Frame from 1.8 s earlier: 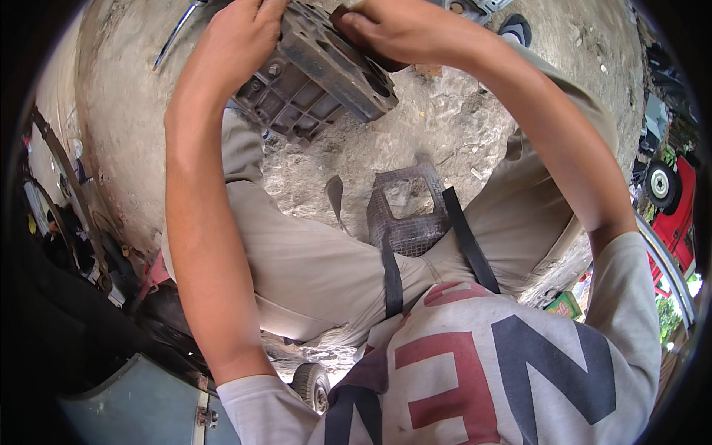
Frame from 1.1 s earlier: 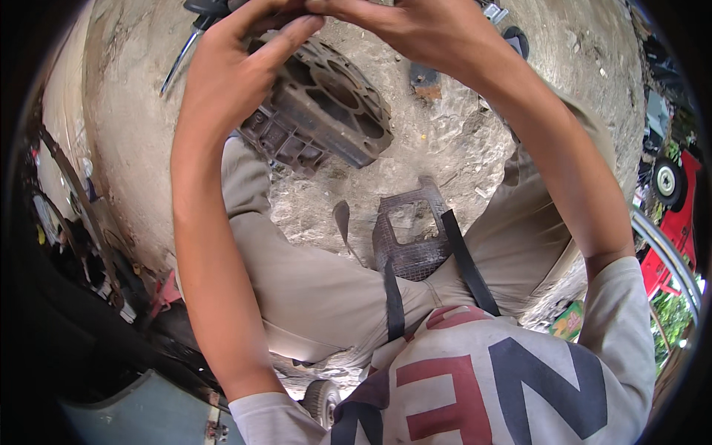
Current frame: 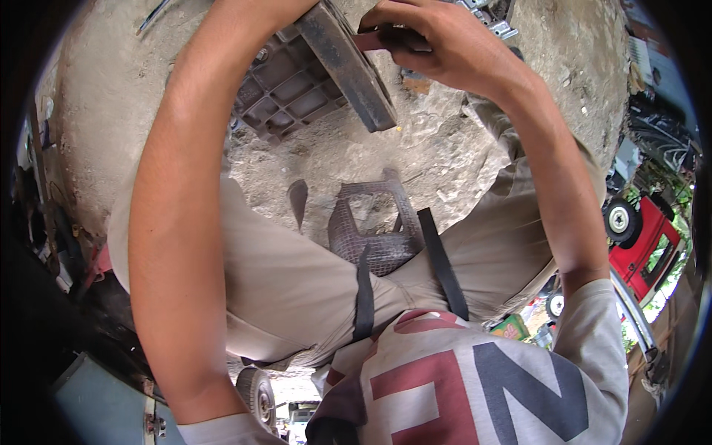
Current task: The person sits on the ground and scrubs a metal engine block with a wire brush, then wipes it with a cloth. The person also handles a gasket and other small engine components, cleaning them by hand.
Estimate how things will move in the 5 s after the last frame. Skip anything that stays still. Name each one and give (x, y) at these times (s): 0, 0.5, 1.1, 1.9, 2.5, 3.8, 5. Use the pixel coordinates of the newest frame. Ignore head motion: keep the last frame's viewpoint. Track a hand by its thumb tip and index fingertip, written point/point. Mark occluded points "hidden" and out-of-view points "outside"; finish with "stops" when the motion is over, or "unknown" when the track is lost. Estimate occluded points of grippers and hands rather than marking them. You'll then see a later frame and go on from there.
cast metal engine block housing: (311, 72) (321, 65) (313, 56) (307, 53) (311, 56) (312, 52) (325, 47)
dark sandpaper sheet with reddish side: (392, 41) (387, 51) (382, 54) (371, 43) (362, 46) (358, 26) (364, 39)
left hand: outside outside (254, 10)/(248, 10) (342, 57)/(342, 55) (319, 72)/(323, 61) (315, 50)/(325, 29) (361, 37)/(348, 26)
right hand: (391, 47)/(373, 26) (363, 55)/(358, 34) (373, 68)/(367, 45) (352, 46)/(368, 32) (343, 57)/(360, 36) (349, 18)/(362, 3) (361, 39)/(370, 17)

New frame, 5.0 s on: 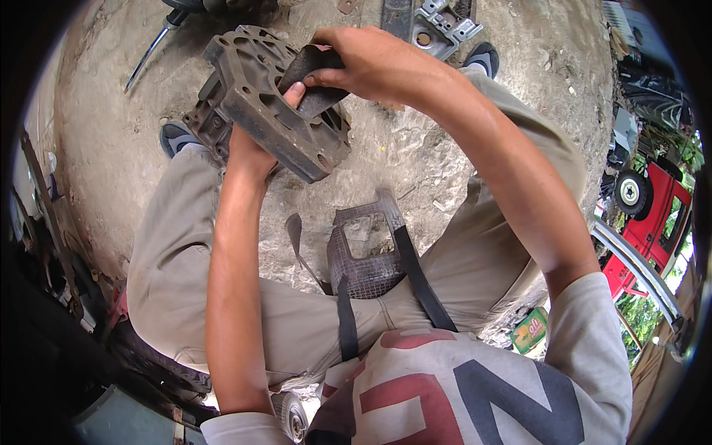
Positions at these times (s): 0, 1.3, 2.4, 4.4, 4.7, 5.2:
cast metal engine block housing: (269, 106) (253, 108) (251, 107) (221, 114) stops
dark sandpaper sheet with reddish side: (314, 80) (329, 83) (328, 85) (348, 104) stops
left hand: (305, 82)/(297, 70) (323, 88)/(311, 81) (307, 107)/(312, 82) (334, 14)/(300, 14) stops
right hand: (310, 82)/(316, 55) (331, 64)/(315, 33) (316, 76)/(320, 63) (312, 89)/(312, 74) (316, 85)/(316, 69) (312, 85)/(310, 70)

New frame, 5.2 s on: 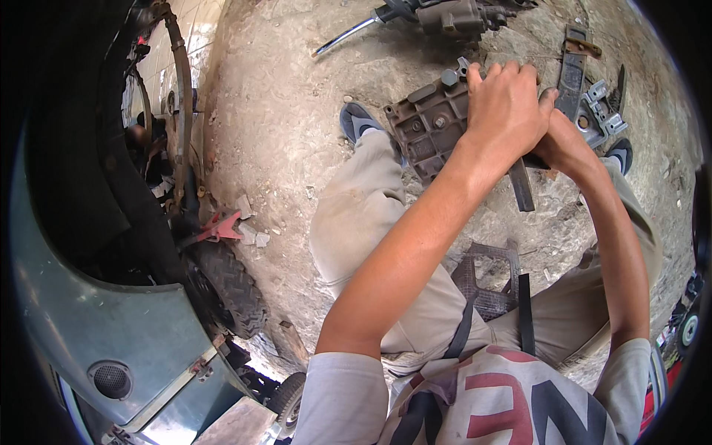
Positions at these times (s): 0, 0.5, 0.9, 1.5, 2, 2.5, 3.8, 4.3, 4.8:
cast metal engine block housing: (456, 127) (457, 127) (455, 129) (456, 126) (457, 126) (465, 130) (487, 152) stops
dark sandpaper sheet with reddish side: (535, 159) (537, 161) (537, 159) (541, 156) (542, 155) (531, 157) (520, 144) (524, 149) (521, 151)
right hand: (513, 136)/(512, 123) (515, 138)/(515, 123) (520, 139)/(519, 122) (524, 143)/(525, 124) (527, 140)/(530, 122) (516, 141)/(525, 123) (509, 135)/(524, 121) (505, 131)/(524, 116) (504, 133)/(520, 114)

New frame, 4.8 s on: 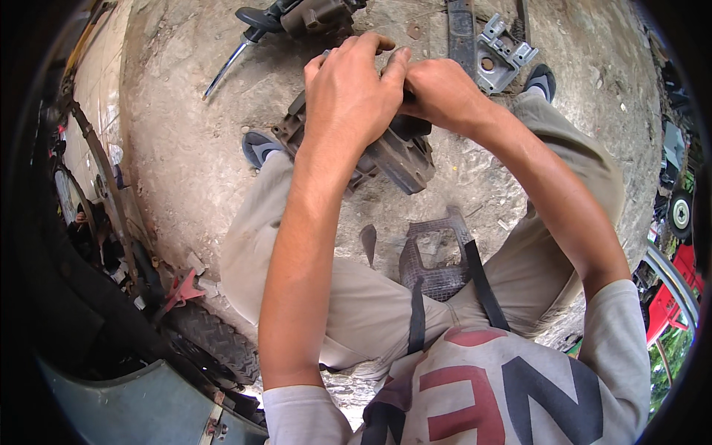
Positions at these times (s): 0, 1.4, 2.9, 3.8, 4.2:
cast metal engine block housing: (363, 145) (365, 146) (357, 120) stops
dark sandpaper sheet with reddish side: (412, 122) (407, 125) (438, 126) (419, 117) (405, 116)
left hand: (403, 51)/(385, 47) (404, 46)/(386, 46) (351, 175)/(351, 152) (386, 151)/(384, 130) (367, 143)/(365, 129)
right hand: (385, 112)/(399, 84) (387, 116)/(392, 93) (448, 119)/(431, 108) (438, 100)/(419, 99) (411, 106)/(402, 90)

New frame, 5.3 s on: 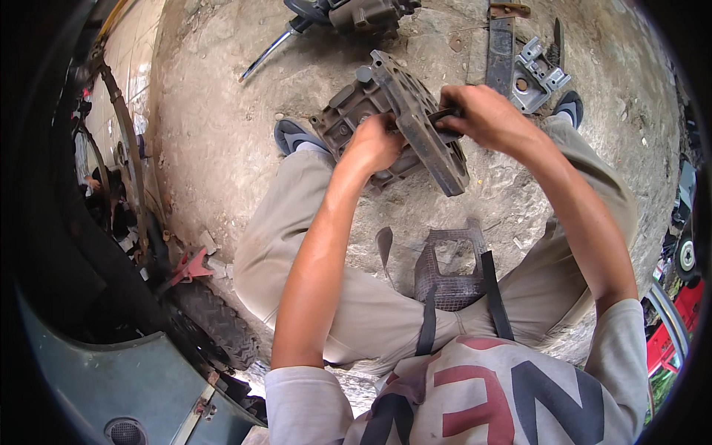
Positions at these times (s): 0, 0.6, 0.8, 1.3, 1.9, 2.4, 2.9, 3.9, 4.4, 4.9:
dark sandpaper sheet with reddish side: (445, 123) (447, 123) (462, 121) (454, 122) (448, 115) (438, 113) (436, 100) (423, 108) (436, 117) (438, 123)
left hand: (411, 134)/(401, 124) (421, 135)/(409, 127) (444, 130)/(426, 127) (446, 131)/(432, 125) (430, 117)/(417, 112) (388, 99)/(412, 98) (385, 86)/(401, 87) (398, 128)/(397, 116) (395, 169)/(385, 129) (381, 146)/(399, 132)
right hand: (443, 122)/(453, 113) (447, 123)/(454, 111) (462, 116)/(470, 106) (455, 118)/(459, 105) (448, 107)/(451, 95) (442, 110)/(444, 97) (439, 99)/(440, 84) (447, 138)/(423, 119) (451, 136)/(427, 124) (451, 130)/(425, 122)

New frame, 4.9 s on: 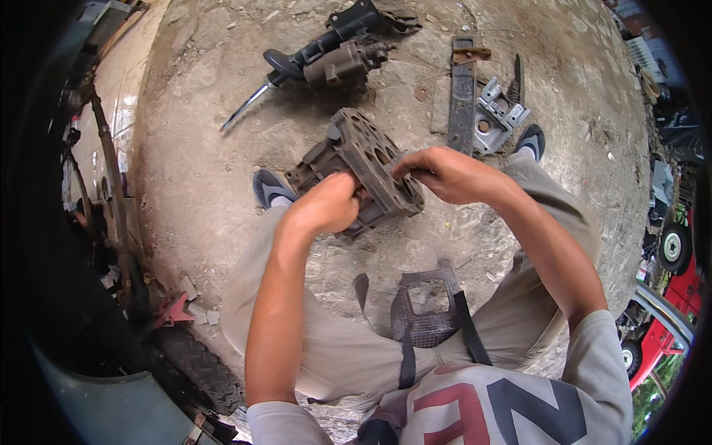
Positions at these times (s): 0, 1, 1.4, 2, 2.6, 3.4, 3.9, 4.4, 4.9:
dark sandpaper sheet with reddish side: (405, 176) (397, 156) (402, 162) (404, 157) (402, 164) (398, 160) (401, 167) (400, 165) (400, 158)
left hand: (354, 199)/(370, 185) (371, 192)/(374, 174) (379, 182)/(388, 166) (377, 169)/(388, 166) (369, 188)/(372, 179) (364, 185)/(366, 178) (367, 194)/(369, 183) (365, 195)/(364, 185) (353, 172)/(359, 167)
right hand: (417, 182)/(394, 175) (409, 180)/(394, 173) (410, 162)/(397, 149) (405, 155)/(398, 156) (401, 165)/(397, 161) (398, 158)/(395, 155) (399, 170)/(395, 165) (403, 171)/(398, 164) (398, 148)/(394, 152)

